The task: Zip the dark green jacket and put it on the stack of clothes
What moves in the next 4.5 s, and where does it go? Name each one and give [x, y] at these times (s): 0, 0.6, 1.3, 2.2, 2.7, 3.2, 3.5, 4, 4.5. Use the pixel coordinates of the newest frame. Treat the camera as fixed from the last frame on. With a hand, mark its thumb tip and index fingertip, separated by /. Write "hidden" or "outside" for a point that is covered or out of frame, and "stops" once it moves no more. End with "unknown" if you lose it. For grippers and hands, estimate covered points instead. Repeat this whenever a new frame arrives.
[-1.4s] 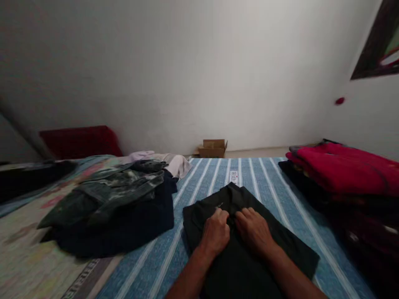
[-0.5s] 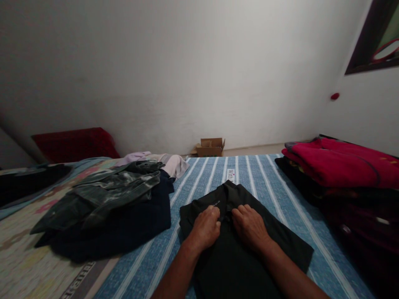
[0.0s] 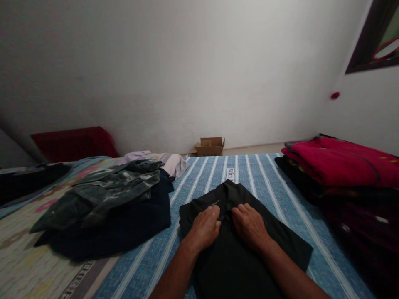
left hand: [217, 223]/[219, 221] [219, 223]/[219, 221] [220, 221]/[219, 221] [219, 220]/[218, 222] [227, 200]/[224, 207] [231, 195]/[227, 199] [233, 195]/[229, 200] [229, 196]/[227, 199] [228, 196]/[228, 198]

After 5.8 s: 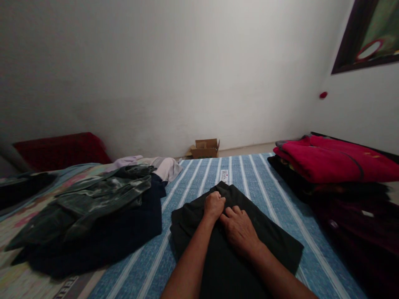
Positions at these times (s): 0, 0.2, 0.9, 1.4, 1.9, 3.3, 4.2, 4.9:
dark green zip jacket: [228, 238] [227, 238] [229, 241] [230, 240] [232, 240] [234, 241] [229, 246] [233, 246]
left hand: [222, 199]/[222, 202] [221, 199]/[222, 201] [219, 202]/[216, 203] [199, 231]/[212, 214] [195, 229]/[209, 217] [207, 226]/[207, 227] unknown
right hand: [225, 222]/[222, 223] [225, 222]/[221, 223] [229, 215]/[230, 220] [231, 213]/[231, 218] [211, 225]/[214, 220] [213, 225]/[215, 229] [226, 219]/[226, 214] [260, 212]/[270, 220]

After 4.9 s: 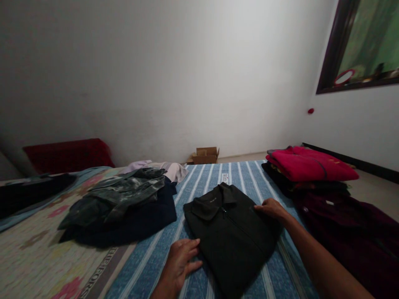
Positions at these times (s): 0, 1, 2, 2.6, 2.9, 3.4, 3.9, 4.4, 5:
dark green zip jacket: [233, 230] [236, 245] [234, 246] [277, 234] [379, 239] [367, 245] [372, 239] stops
right hand: [255, 207]/[263, 213] [254, 218]/[262, 225] [245, 215]/[239, 208] [286, 196]/[276, 182] [386, 188]/[365, 175] [380, 208]/[377, 209] [391, 207]/[398, 205] [364, 222]/[369, 218] [366, 224]/[379, 218]

